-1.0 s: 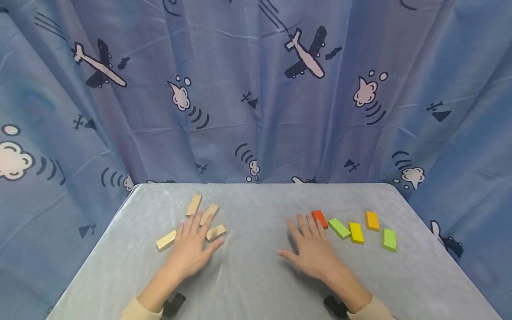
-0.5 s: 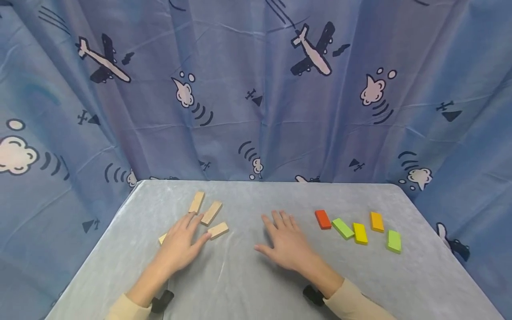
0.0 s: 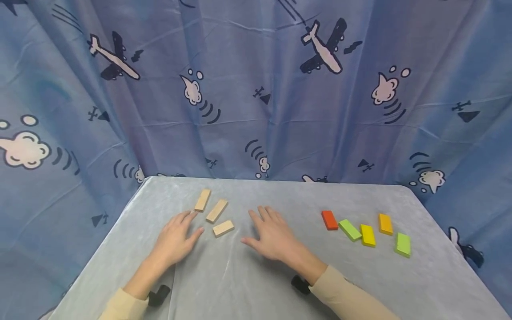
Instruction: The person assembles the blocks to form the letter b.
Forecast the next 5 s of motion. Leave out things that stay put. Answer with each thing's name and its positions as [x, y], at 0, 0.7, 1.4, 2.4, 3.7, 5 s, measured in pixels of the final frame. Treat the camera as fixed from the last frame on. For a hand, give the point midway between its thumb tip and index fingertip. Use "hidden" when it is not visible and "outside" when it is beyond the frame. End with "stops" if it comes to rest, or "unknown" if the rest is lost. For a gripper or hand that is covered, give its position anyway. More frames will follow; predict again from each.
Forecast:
plain wooden block: [217, 211] [217, 211] [216, 210] [214, 211] [251, 211] [279, 216]
left hand: [209, 220] [197, 221] [193, 225] [190, 233] stops
right hand: [255, 223] [237, 212] [227, 204] [226, 211] [260, 211] [288, 214]

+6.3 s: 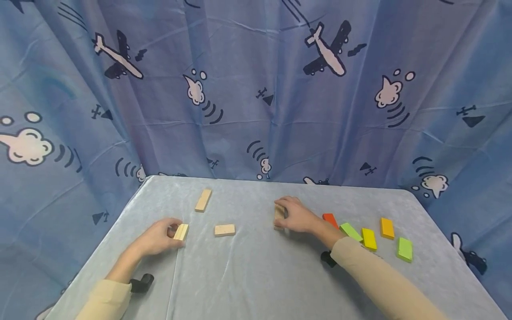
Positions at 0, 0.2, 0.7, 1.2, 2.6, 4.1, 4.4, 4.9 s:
plain wooden block: [181, 232] [181, 232] [181, 233] [181, 232] [184, 233] [212, 238] [221, 242] [233, 244]
plain wooden block: [225, 230] [225, 230] [225, 230] [225, 230] [226, 239] [282, 241] stops
left hand: [193, 234] [193, 234] [192, 234] [192, 234] [195, 234] [224, 241] [232, 244] [245, 247]
right hand: [283, 211] [279, 211] [264, 212] [243, 220] [233, 239] [289, 241] stops

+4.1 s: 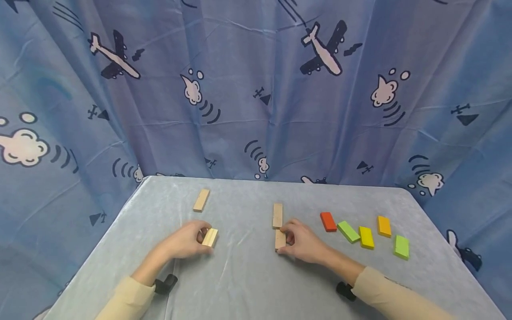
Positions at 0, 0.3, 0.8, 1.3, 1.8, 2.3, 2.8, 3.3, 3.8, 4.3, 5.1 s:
plain wooden block: [210, 237] [219, 242] [231, 243] [251, 250] [268, 258] [274, 262] [276, 260] [277, 258] [276, 259] [275, 261] [274, 264]
left hand: [222, 240] [230, 243] [243, 246] [262, 252] [278, 263] [282, 268] [282, 265] [283, 262] [282, 263] [280, 265] [280, 268]

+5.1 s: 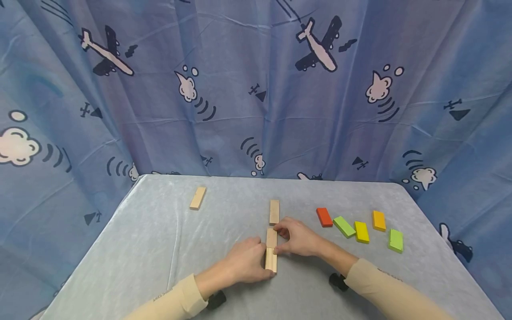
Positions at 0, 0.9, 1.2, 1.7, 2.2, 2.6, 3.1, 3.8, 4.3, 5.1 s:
left hand: [277, 264] [279, 265] [279, 266] [277, 261] [255, 224] [235, 203] [215, 189] [210, 193] stops
right hand: [281, 241] [280, 243] [281, 245] [281, 244] [281, 245] [281, 244] [281, 245] [282, 244] [285, 229] [283, 205]

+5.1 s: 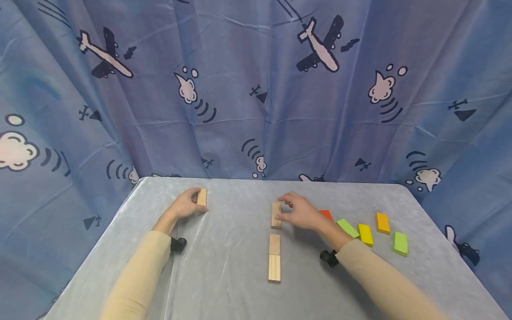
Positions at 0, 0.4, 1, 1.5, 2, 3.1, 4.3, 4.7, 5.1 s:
plain wooden block: [202, 198] [201, 198] [202, 198] [201, 199] hidden [220, 198] [266, 192] [271, 193] [276, 196]
right hand: [285, 207] [285, 209] [285, 213] [285, 217] [284, 219] [284, 233] stops

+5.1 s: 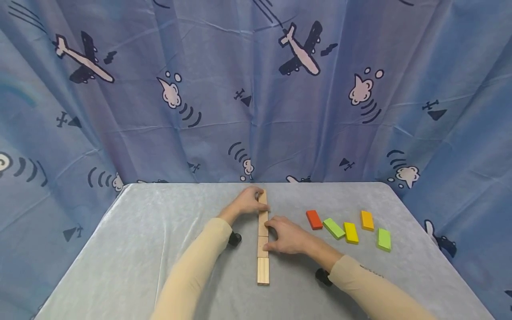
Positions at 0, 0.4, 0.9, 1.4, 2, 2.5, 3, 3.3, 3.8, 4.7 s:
left hand: [274, 198] [274, 198] [272, 199] [272, 199] [268, 203] [269, 208] [269, 219] [269, 228] [272, 243] [273, 249]
right hand: [272, 236] [272, 236] [271, 236] [271, 235] [281, 238] [298, 233] [317, 222] [322, 218] stops

